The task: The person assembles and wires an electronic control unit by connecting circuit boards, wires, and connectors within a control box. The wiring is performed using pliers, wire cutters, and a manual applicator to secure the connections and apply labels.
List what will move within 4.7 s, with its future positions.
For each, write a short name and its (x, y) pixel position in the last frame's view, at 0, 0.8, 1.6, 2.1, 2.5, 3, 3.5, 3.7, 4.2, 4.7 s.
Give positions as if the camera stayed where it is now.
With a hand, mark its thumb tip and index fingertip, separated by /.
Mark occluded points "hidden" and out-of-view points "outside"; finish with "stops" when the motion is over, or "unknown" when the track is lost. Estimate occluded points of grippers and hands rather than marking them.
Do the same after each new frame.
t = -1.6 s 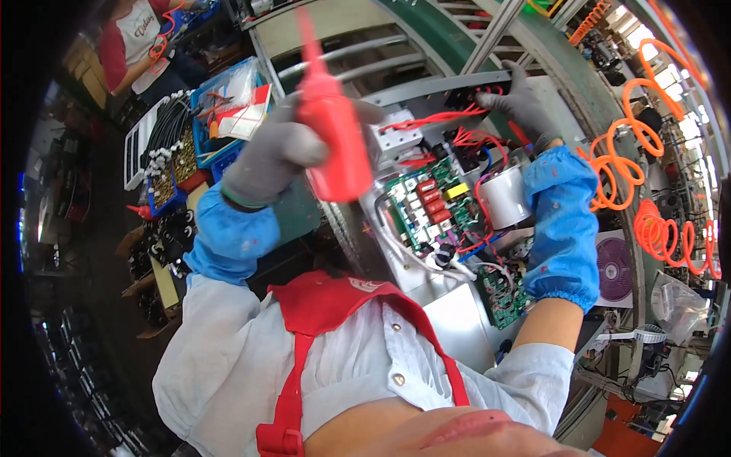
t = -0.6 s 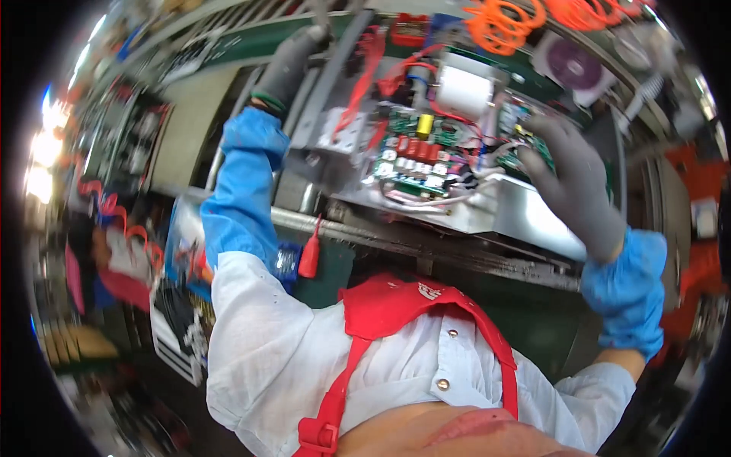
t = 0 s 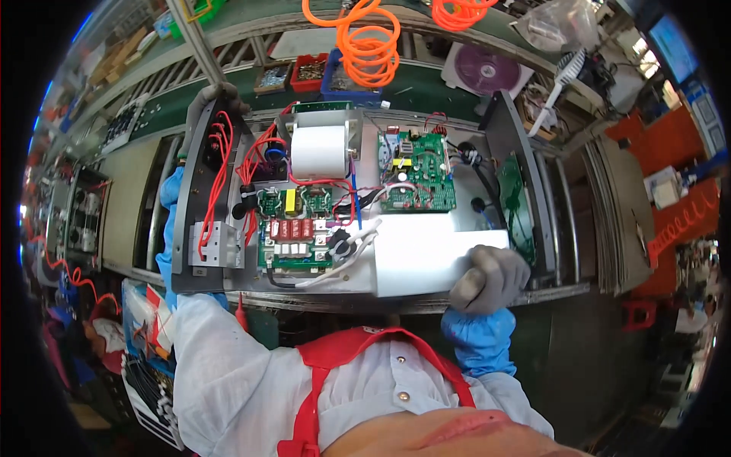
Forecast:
grey metal control box with circuit boards: (354, 206) (472, 221) (419, 286) stops
wire cutters with black and orange handles: hidden hidden (236, 391) (239, 393) (244, 385) (251, 373) stops
metal tweezers: hidden hidden hidden hidden (246, 406) (255, 405) (261, 408) (262, 409) (252, 407) (246, 409)
rectangular silver label: hidden hidden hidden hidden hidden (239, 426) (239, 426) (239, 426) (240, 421) (217, 428)
left hand: (215, 86)/(231, 91) (357, 238)/(365, 256) (256, 397)/(252, 397) (259, 400)/(253, 396) (272, 383)/(266, 375) (293, 409)/(277, 402) (294, 410)/(279, 400) (294, 410)/(279, 401) (297, 409)/(281, 400) (224, 412)/(232, 401)
right hand: (477, 263)/(481, 247) (536, 163)/(536, 154) (410, 312)/(405, 305) (245, 394)/(242, 387) (237, 393)/(240, 384) (243, 394)/(246, 384) (268, 403)/(271, 401) (269, 404)/(274, 401) (260, 398)/(264, 395) (262, 406)/(260, 398)

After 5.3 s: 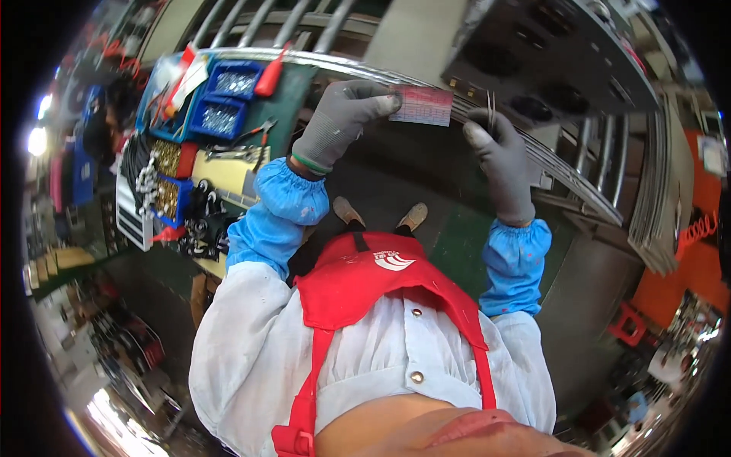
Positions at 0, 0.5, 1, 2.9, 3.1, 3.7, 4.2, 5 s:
metal tweezers: (491, 110) (604, 143) (617, 126) hidden hidden hidden (609, 214) (675, 106)
rectangular silver label: (421, 105) (575, 134) (596, 102) (596, 98) (580, 82) stops
long white strip of labels: hidden hidden hidden hidden hidden (645, 35) (638, 7) outside
left hand: (394, 102)/(393, 100) (546, 116)/(538, 110) (576, 91)/(569, 86) (579, 97)/(588, 94) (592, 117)/(600, 117) (672, 83)/(663, 67) (638, 13)/(636, 12) (651, 29)/(651, 27)
right hand: (467, 128)/(468, 125) (578, 139)/(573, 137) (600, 111)/(599, 113) (610, 120)/(601, 112) (608, 118)/(595, 109) (575, 153)/(573, 144) (609, 217)/(604, 213) (673, 117)/(666, 105)

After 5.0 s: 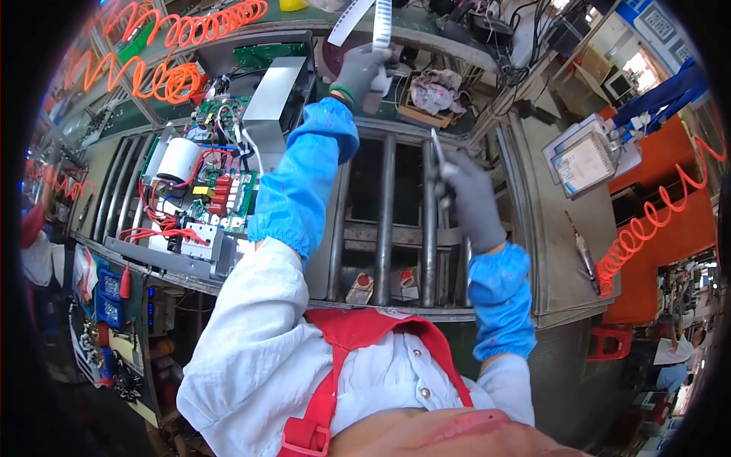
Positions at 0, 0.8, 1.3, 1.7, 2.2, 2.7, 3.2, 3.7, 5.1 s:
metal tweezers: (437, 151) (415, 71) (413, 69) (441, 88) (492, 142) (510, 164) (427, 258) (273, 301) (244, 277)
long white strip of labels: (382, 29) (391, 34) (385, 31) (368, 43) (380, 34) stops
small white sticker: hidden hidden (396, 54) (429, 72) hidden hidden hidden (264, 280) (241, 249)
left hand: (389, 53)/(394, 49) (406, 71)/(413, 53) (401, 73)/(405, 56) (389, 83)/(393, 78) (375, 190)/(364, 180) (375, 264)/(377, 250) (132, 235)/(130, 224) (133, 238)/(139, 237) (173, 278)/(167, 264)
right hand: (447, 171)/(436, 157) (426, 81)/(414, 78) (420, 79)/(410, 77) (451, 100)/(442, 97) (494, 147)/(489, 146) (506, 172)/(504, 176) (429, 272)/(425, 264) (280, 320)/(278, 304) (250, 297)/(249, 281)

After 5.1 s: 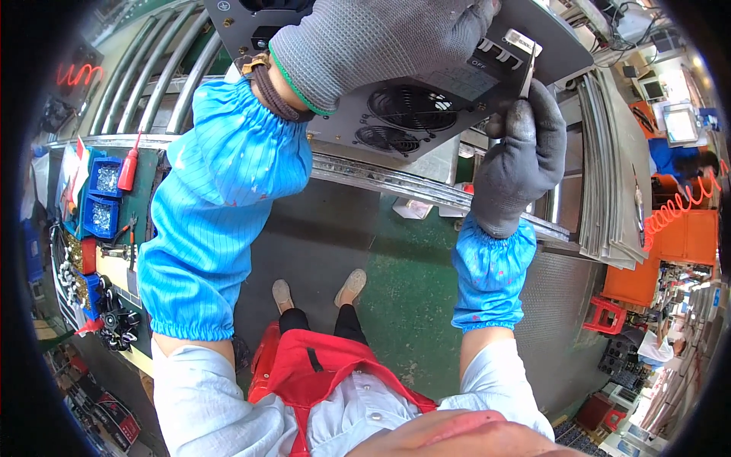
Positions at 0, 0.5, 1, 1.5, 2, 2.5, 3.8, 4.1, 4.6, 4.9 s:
metal tweezers: (529, 73) (527, 63) (519, 64) (485, 118) (318, 286) (231, 295) (266, 298) (268, 305) stops
small white sticker: (523, 42) (521, 33) (525, 40) (510, 36) (497, 34) (497, 34) hidden hidden hidden hidden
left hand: outside outside (509, 22)/outside (503, 49)/outside (268, 274)/(265, 262) (226, 308)/(230, 296) (255, 298)/(266, 291) (255, 305)/(268, 297) stops
right hand: (522, 106)/(528, 83) (516, 97)/(527, 77) (507, 95)/(523, 74) (479, 151)/(486, 130) (329, 303)/(322, 287) (246, 311)/(241, 299) (287, 307)/(282, 298) (289, 314)/(286, 306) stops

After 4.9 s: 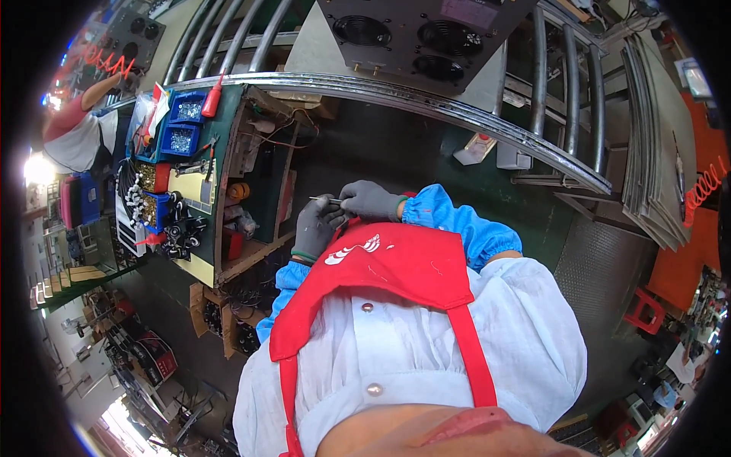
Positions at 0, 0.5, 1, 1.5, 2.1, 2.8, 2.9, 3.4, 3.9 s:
metal tweezers: (328, 200) (287, 180) (256, 198) hidden hidden hidden hidden hidden hidden
black power cable: hidden hidden hidden hidden (236, 253) (188, 300) (180, 313) (215, 324) (365, 294)
left hand: (320, 200)/(330, 198) (268, 191)/(275, 190) (249, 206)/(255, 208) (272, 284)/(276, 282) (242, 250)/(238, 247) (191, 300)/(192, 297) (184, 313)/(185, 310) (203, 340)/(205, 335) (300, 273)/(333, 270)
right hand: (346, 205)/(343, 204) (351, 193)/(346, 188) (327, 215)/(328, 213) (213, 271)/(211, 268) (209, 276)/(205, 277) (209, 280)/(205, 278) (209, 282)/(205, 278) (254, 298)/(258, 309) (405, 285)/(400, 290)

